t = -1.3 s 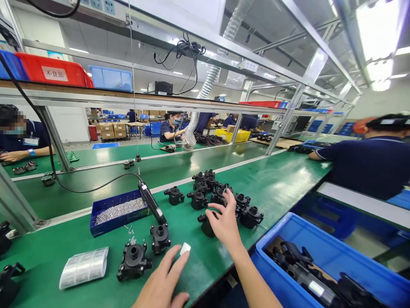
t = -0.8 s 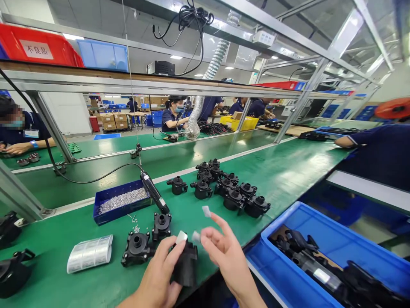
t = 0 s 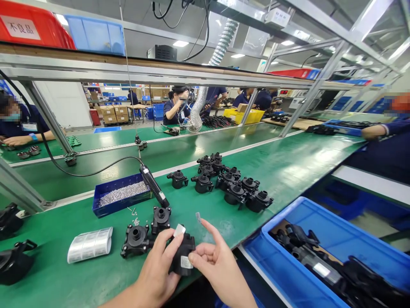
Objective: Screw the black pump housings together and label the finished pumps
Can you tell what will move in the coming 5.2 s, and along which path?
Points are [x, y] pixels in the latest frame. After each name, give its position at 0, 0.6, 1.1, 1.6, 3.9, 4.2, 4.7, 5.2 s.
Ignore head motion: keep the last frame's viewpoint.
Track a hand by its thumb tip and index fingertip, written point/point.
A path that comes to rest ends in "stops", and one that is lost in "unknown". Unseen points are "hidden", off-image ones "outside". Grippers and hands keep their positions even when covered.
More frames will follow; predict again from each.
black pump housing: [234, 194] [234, 194] [234, 194] [234, 194] [207, 225] [191, 267] [185, 257] [185, 257]
left hand: [173, 258]/[182, 237] [169, 257]/[182, 236] [171, 259]/[180, 232] [171, 258]/[181, 233] [184, 260]/[188, 246] [180, 269]/[187, 248] [175, 262]/[181, 237] [173, 261]/[184, 240]
right hand: [189, 248]/[199, 220] [190, 251]/[209, 225] [193, 245]/[201, 223] [187, 244]/[205, 222] [214, 207]/[226, 190] [195, 231]/[195, 222] [189, 253]/[195, 271] [185, 255]/[192, 269]

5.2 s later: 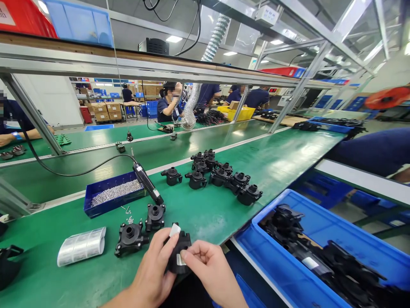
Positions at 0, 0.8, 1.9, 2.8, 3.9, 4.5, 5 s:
black pump housing: [179, 252] [183, 256] [286, 227] hidden hidden hidden hidden
black pump housing: [196, 179] [196, 179] [196, 179] [198, 180] hidden [174, 250] [174, 252]
left hand: [168, 257]/[178, 236] [167, 258]/[181, 239] [186, 270]/[186, 241] [185, 266]/[179, 230] unknown
right hand: [179, 250]/[187, 263] [179, 258]/[179, 239] [288, 225]/[269, 221] [196, 174]/[199, 171] [191, 232]/[194, 242] [179, 248]/[191, 264] [178, 252]/[188, 269]

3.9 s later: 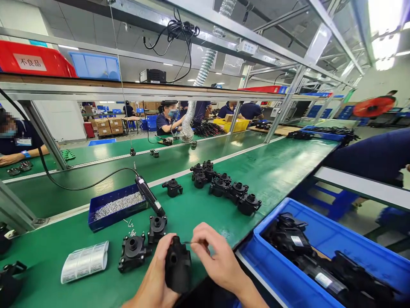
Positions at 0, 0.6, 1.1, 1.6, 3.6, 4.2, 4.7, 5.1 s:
black pump housing: hidden [177, 263] [177, 264] [187, 267] hidden hidden hidden hidden
curled silver label sheet: [85, 262] [85, 262] [85, 262] [85, 262] [85, 262] [85, 262] [94, 263] [99, 252]
right hand: [192, 242]/[195, 253] [181, 259]/[194, 277] [180, 264]/[191, 283] [177, 286]/[180, 246] [186, 218]/[185, 203] unknown

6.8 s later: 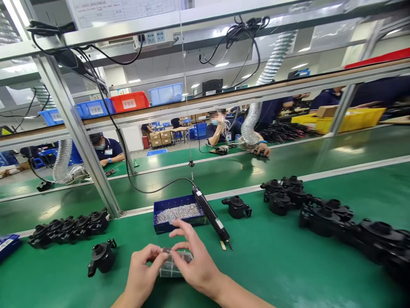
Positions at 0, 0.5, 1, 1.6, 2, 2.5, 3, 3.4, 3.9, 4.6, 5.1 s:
black pump housing: [237, 207] [235, 202] [250, 279] [233, 285] [232, 283] [232, 282] [232, 281] [238, 295] [231, 285] [214, 249] [214, 249]
black pump housing: [381, 242] [381, 242] [381, 242] [381, 242] [381, 242] [381, 242] [381, 242] [381, 242] outside outside [274, 306]
curled silver label sheet: [174, 263] [172, 254] stops
left hand: [167, 252]/[164, 261] [170, 259]/[171, 247] [240, 279]/[250, 267] [238, 295]/[233, 263] [241, 297]/[233, 264] [239, 295]/[233, 262] [239, 293]/[233, 263] [231, 299]/[234, 273] [232, 296]/[246, 290] outside outside/[246, 281]
right hand: [175, 253]/[175, 222] [224, 202]/[232, 178] [257, 287]/[261, 227] [270, 283]/[288, 253] [254, 284]/[272, 250] [250, 287]/[268, 248] [253, 292]/[262, 258] [243, 307]/[248, 249] [394, 240]/outside [257, 267]/[270, 239] [291, 305]/[288, 273]

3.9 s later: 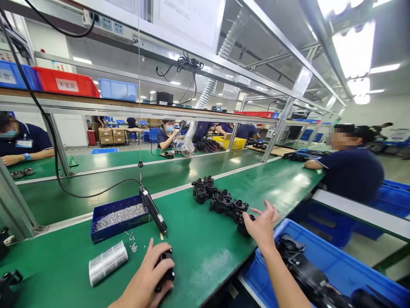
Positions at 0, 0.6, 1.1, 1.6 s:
black pump housing: [164, 267] [153, 240] stops
black pump housing: [247, 225] [183, 283] [179, 273] [179, 269]
left hand: [163, 276]/[174, 266] [170, 293]/[184, 283] [167, 288]/[174, 258] [167, 286]/[172, 256]
right hand: [242, 208]/[264, 197] [182, 244]/[192, 221] [198, 262]/[199, 242] [188, 264]/[197, 243]

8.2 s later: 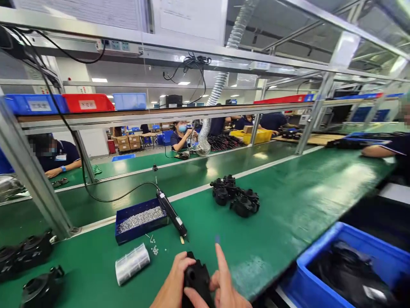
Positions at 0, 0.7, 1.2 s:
black pump housing: [197, 282] [185, 272] [185, 273]
left hand: [201, 305]/[195, 263] [195, 287]/[186, 254] [193, 286]/[185, 254]
right hand: [192, 285]/[217, 244] [191, 267]/[197, 286] [189, 268]/[194, 286]

